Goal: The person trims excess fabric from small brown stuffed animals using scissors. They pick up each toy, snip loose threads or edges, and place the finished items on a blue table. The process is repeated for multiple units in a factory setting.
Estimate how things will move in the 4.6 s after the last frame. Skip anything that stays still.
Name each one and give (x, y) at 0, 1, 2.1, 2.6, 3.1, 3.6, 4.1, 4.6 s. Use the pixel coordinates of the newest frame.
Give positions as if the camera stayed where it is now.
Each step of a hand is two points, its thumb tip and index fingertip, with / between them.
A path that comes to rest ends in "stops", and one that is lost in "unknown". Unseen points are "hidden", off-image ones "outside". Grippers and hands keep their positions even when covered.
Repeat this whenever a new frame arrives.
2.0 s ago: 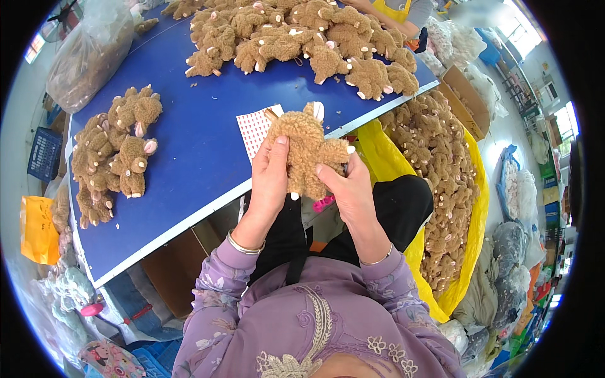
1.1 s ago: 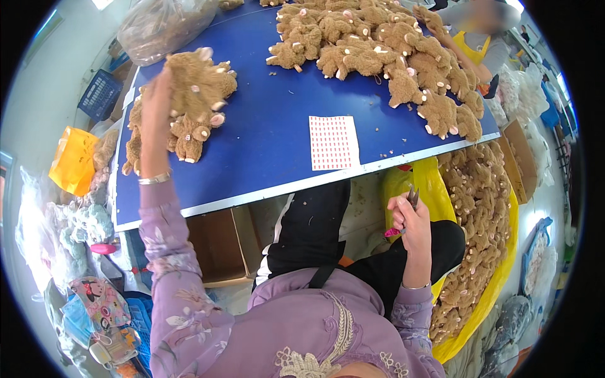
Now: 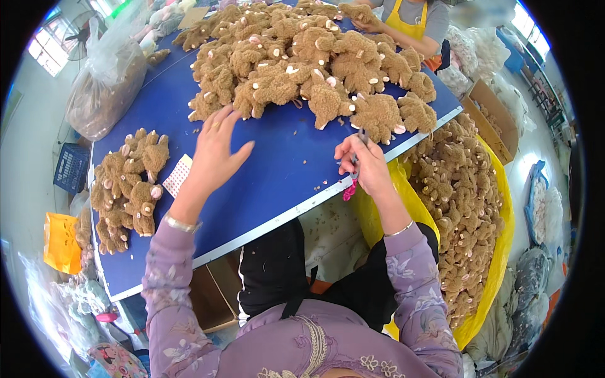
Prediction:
brown plush toy: (251, 97) (283, 172) (330, 191) (342, 168) (345, 169) (339, 174) (322, 154) (327, 157)
thread snips with pink cord: (359, 149) (355, 155) (353, 153) (375, 151) (376, 148) (367, 148) (365, 163) (360, 161)
left hand: (248, 144)/(237, 112) (277, 149)/(265, 129) (327, 165)/(329, 157) (339, 191)/(338, 186) (340, 185)/(340, 166) (330, 189)/(341, 166) (324, 151)/(322, 136) (314, 145)/(324, 141)
right hand: (354, 138)/(345, 151) (338, 154)/(340, 157) (337, 158)/(338, 157) (356, 150)/(350, 142) (355, 147)/(348, 143) (346, 150)/(340, 144) (349, 161)/(353, 156) (339, 174)/(337, 157)

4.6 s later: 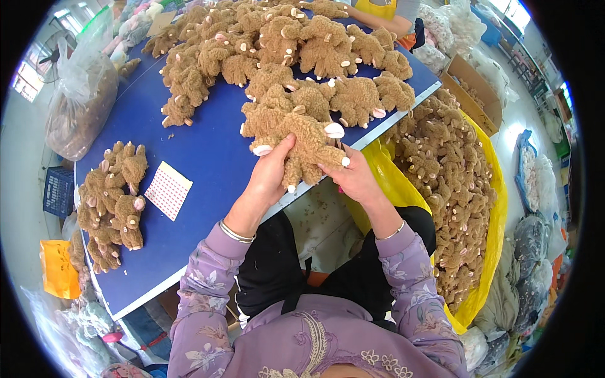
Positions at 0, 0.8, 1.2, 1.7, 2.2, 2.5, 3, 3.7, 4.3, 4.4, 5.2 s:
brown plush toy: (304, 146) (301, 147) (303, 146) (290, 139) (288, 136) (286, 131) (285, 127) (283, 125) (311, 135) (317, 134) (515, 221)
brown plush toy: (264, 117) (264, 117) (264, 117) (264, 117) (264, 117) (264, 117) (264, 117) (264, 117) (264, 117) (264, 117) (278, 115)
thread snips with pink cord: (339, 146) (344, 140) (350, 137) (343, 153) (342, 155) (353, 143) (327, 147) (325, 165) (354, 136) (361, 133) (394, 122)
left hand: (290, 135)/(300, 130) (297, 140)/(301, 128) (302, 142)/(304, 128) (288, 133)/(293, 125) (284, 131)/(285, 120) (277, 124)/(278, 112) (285, 126)/(282, 115) (278, 119)/(275, 107) (314, 152)/(317, 138) (309, 155)/(312, 150) (284, 128)/(266, 98)
right hand: (318, 162)/(315, 145) (318, 146)/(322, 137) (332, 135)/(334, 132) (326, 154)/(330, 143) (328, 160)/(336, 153) (329, 153)/(340, 152) (304, 156)/(307, 151) (315, 166)/(322, 156) (333, 136)/(335, 132) (339, 132)/(340, 129) (389, 115)/(379, 112)

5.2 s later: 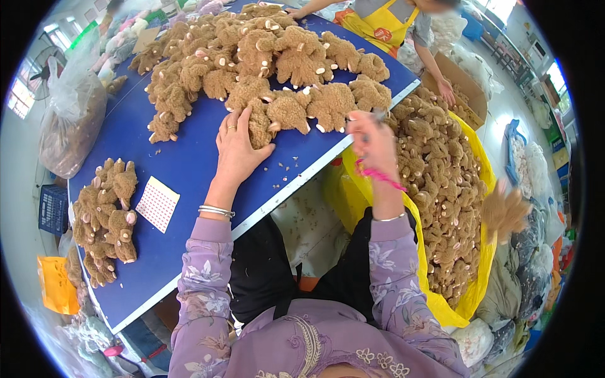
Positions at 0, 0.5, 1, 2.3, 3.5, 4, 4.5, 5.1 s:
brown plush toy: (255, 126) (277, 135) (281, 138) (280, 134) (284, 136) (298, 152) (307, 132) (311, 131)
thread snips with pink cord: (372, 125) (317, 144) (332, 141) (338, 137) (351, 142) (343, 135) (356, 128) (357, 130)
left hand: (266, 138)/(248, 109) (259, 132)/(270, 130) (268, 138)/(275, 128) (280, 140)/(280, 125) (281, 134)/(288, 130) (285, 140)/(287, 145) (282, 134)/(277, 130) (292, 146)/(292, 142)
right hand: (368, 117)/(358, 116) (295, 147)/(295, 138) (308, 146)/(312, 135) (316, 143)/(320, 142) (323, 148)/(329, 131) (322, 141)/(321, 136) (339, 121)/(335, 120) (343, 123)/(336, 120)

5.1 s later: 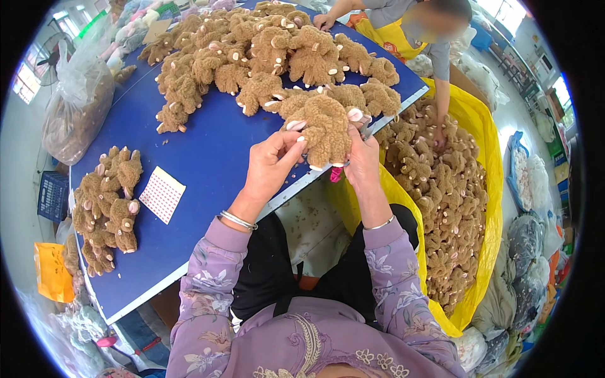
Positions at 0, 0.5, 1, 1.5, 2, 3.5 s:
brown plush toy: (323, 129) (313, 135) (307, 136) (320, 151) (320, 152) (421, 204)
thread snips with pink cord: (365, 131) (357, 135) (340, 137) (346, 138) (353, 134) hidden
left hand: (301, 143)/(301, 139) (305, 140)/(305, 150) (307, 146)/(302, 140) (312, 164)/(311, 147) (314, 168)/(318, 144) (301, 161)/(319, 154)
right hand: (351, 123)/(344, 120) (338, 129)/(334, 127) (322, 136)/(318, 132) (328, 136)/(328, 132) (330, 132)/(325, 127) (412, 209)/(415, 216)

